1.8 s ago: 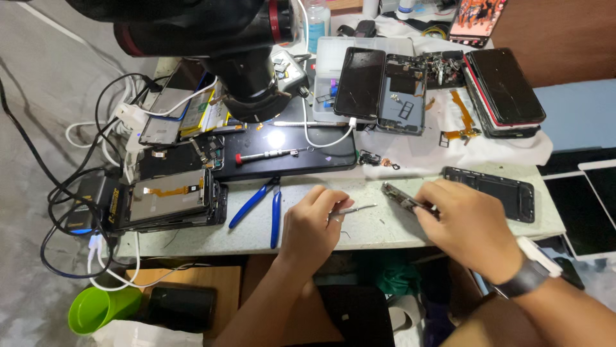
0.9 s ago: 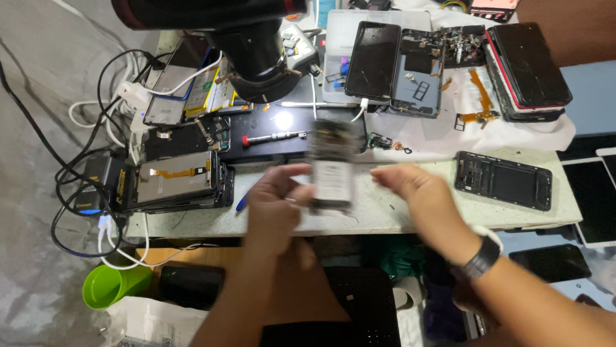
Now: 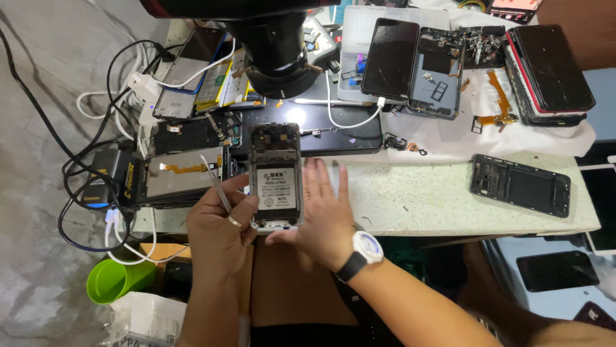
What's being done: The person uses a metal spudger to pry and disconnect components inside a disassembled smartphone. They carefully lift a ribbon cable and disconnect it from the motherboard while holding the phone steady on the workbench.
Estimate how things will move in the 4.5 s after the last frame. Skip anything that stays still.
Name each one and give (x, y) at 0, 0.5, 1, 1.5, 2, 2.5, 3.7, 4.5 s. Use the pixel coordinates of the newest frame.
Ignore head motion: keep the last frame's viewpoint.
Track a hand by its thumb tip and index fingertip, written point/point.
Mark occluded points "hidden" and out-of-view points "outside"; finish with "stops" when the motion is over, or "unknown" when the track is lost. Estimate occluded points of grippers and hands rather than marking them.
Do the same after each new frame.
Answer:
disassembled smartphone with white battery label: (276, 176) (306, 179) (314, 178) (311, 186) (331, 186) (322, 184) (354, 200) (375, 200)
thin metal spudger: (220, 193) (251, 189) (258, 185) (253, 191) (273, 186) (264, 186) (298, 199) (321, 199)
left hand: (254, 199)/(250, 181) (283, 201)/(282, 181) (292, 199)/(288, 178) (286, 207)/(285, 187) (307, 205)/(305, 186) (298, 205)/(294, 183) (327, 216)/(328, 199) (348, 217)/(350, 196)
right hand: (267, 244)/(308, 164) (362, 269)/(417, 207) (394, 248)/(405, 219) (351, 228)/(408, 166) (465, 282)/(471, 266) (422, 248)/(423, 230) (386, 252)/(455, 211) (437, 286)/(434, 281)

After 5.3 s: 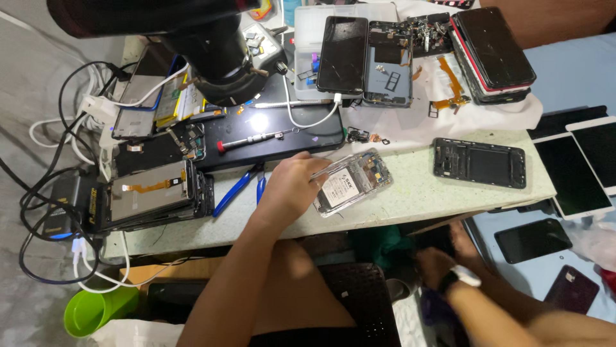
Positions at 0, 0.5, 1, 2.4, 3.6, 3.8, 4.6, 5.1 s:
thin metal spudger: (316, 174) (312, 181) (312, 176) (314, 178) (313, 176) (312, 174) (308, 169) (305, 165)
left hand: (326, 177)/(332, 163) (344, 189)/(325, 168) (331, 212)/(320, 167) (337, 213)/(326, 168) (333, 212)/(324, 166) (328, 200)/(319, 168) (424, 226)/(397, 158) (260, 162)/(264, 157)
right hand: (420, 261)/(419, 258) (427, 232)/(441, 224) (392, 203)/(376, 155) (370, 205)/(362, 164) (408, 118)/(426, 139) (416, 125)/(416, 119) (459, 110)/(385, 119) (457, 99)/(458, 107)

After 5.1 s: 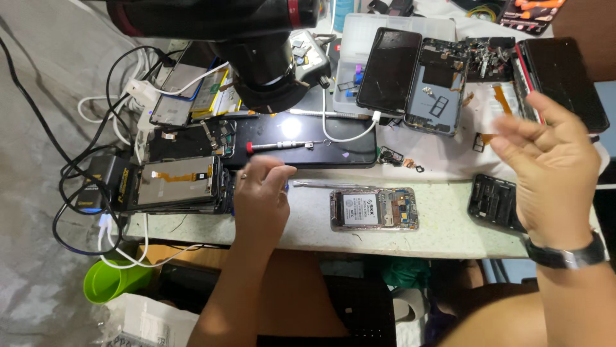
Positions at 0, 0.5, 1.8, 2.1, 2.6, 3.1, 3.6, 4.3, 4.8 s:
thin metal spudger: (332, 185) hidden (371, 266) (374, 268) (376, 265) (370, 262) (382, 266) (384, 274) (378, 268)
left hand: (287, 175)/(292, 171) (316, 194)/(323, 185) (383, 263)/(379, 256) (381, 268)/(379, 258) (385, 261)/(371, 278) (385, 257)/(377, 257) (384, 260)/(371, 277) (389, 260)/(379, 275) (385, 259)/(378, 266)
right hand: (515, 138)/(515, 146) (424, 171)/(425, 159) (411, 237)/(402, 188) stops

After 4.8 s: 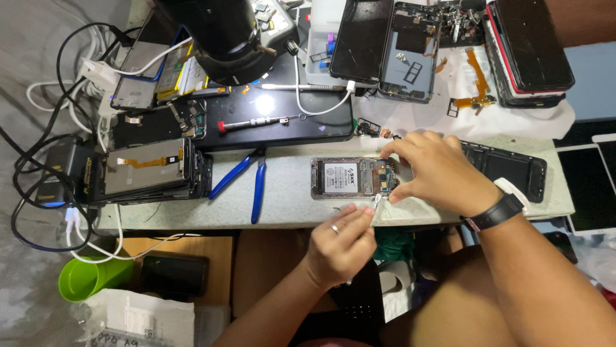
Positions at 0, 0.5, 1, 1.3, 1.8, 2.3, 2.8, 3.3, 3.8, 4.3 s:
thin metal spudger: (364, 238) (351, 237) (351, 237) (351, 235) (350, 241) (349, 238) (350, 233) (324, 213) (320, 196) (319, 184)
left hand: (370, 228)/(363, 236) (360, 233)/(356, 230) (360, 231)/(356, 229) (361, 231)/(357, 227) (359, 232)/(352, 235) (359, 230)/(354, 231) (359, 229)/(354, 231) (345, 203)/(342, 202) (338, 190)/(332, 190) (334, 177)/(328, 180)

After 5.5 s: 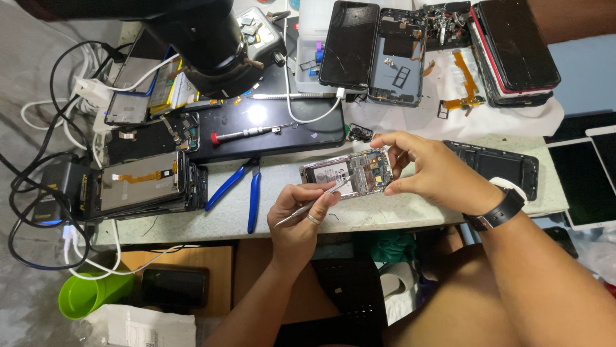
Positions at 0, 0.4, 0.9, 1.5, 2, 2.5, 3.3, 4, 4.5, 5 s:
thin metal spudger: (314, 201) (317, 208) (323, 209) (326, 212) (328, 215) (326, 217) (293, 196) stops
silver screwdriver with red cap: (250, 133) (250, 133) (250, 133) (250, 133) (250, 133) (250, 133) (250, 133) (241, 136) (252, 145) (225, 156)
left hand: (329, 198)/(322, 197) (333, 202)/(326, 202) (338, 205)/(332, 205) (342, 207)/(337, 207) (345, 210)/(339, 208) (342, 210)/(336, 207) (289, 205)/(295, 192) (236, 144)/(240, 136) (245, 155)/(252, 140) (221, 171)/(222, 154)
right hand: (386, 196)/(372, 148) (385, 198)/(373, 150) (386, 201)/(378, 152) (385, 203)/(377, 147) (385, 203)/(376, 145) (384, 201)/(376, 149) (384, 200)/(378, 161) (328, 180)/(327, 154) (295, 143)/(294, 129) (300, 154)/(302, 141)

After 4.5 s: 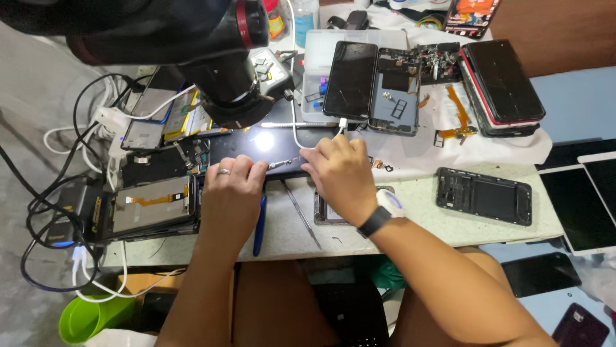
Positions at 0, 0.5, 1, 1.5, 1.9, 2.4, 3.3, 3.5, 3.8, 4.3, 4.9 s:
silver screwdriver with red cap: (265, 169) (240, 179) (254, 190) (256, 199) (274, 204) (321, 171) (392, 177) (394, 176) (394, 176) (397, 177) (400, 175)
left hand: (257, 178)/(264, 164) (235, 193)/(237, 177) (240, 208)/(230, 200) (244, 214)/(229, 204) (267, 210)/(249, 199) (310, 176)/(286, 153) (390, 176)/(394, 151) (391, 174)/(392, 150) (391, 175)/(394, 152) (396, 178)/(400, 156) (391, 181)/(409, 153)
right hand: (303, 167)/(303, 154) (309, 178)/(310, 165) (319, 153)/(321, 154) (317, 141)/(314, 136) (325, 198)/(323, 188) (417, 160)/(416, 162) (401, 219)/(401, 189) stops

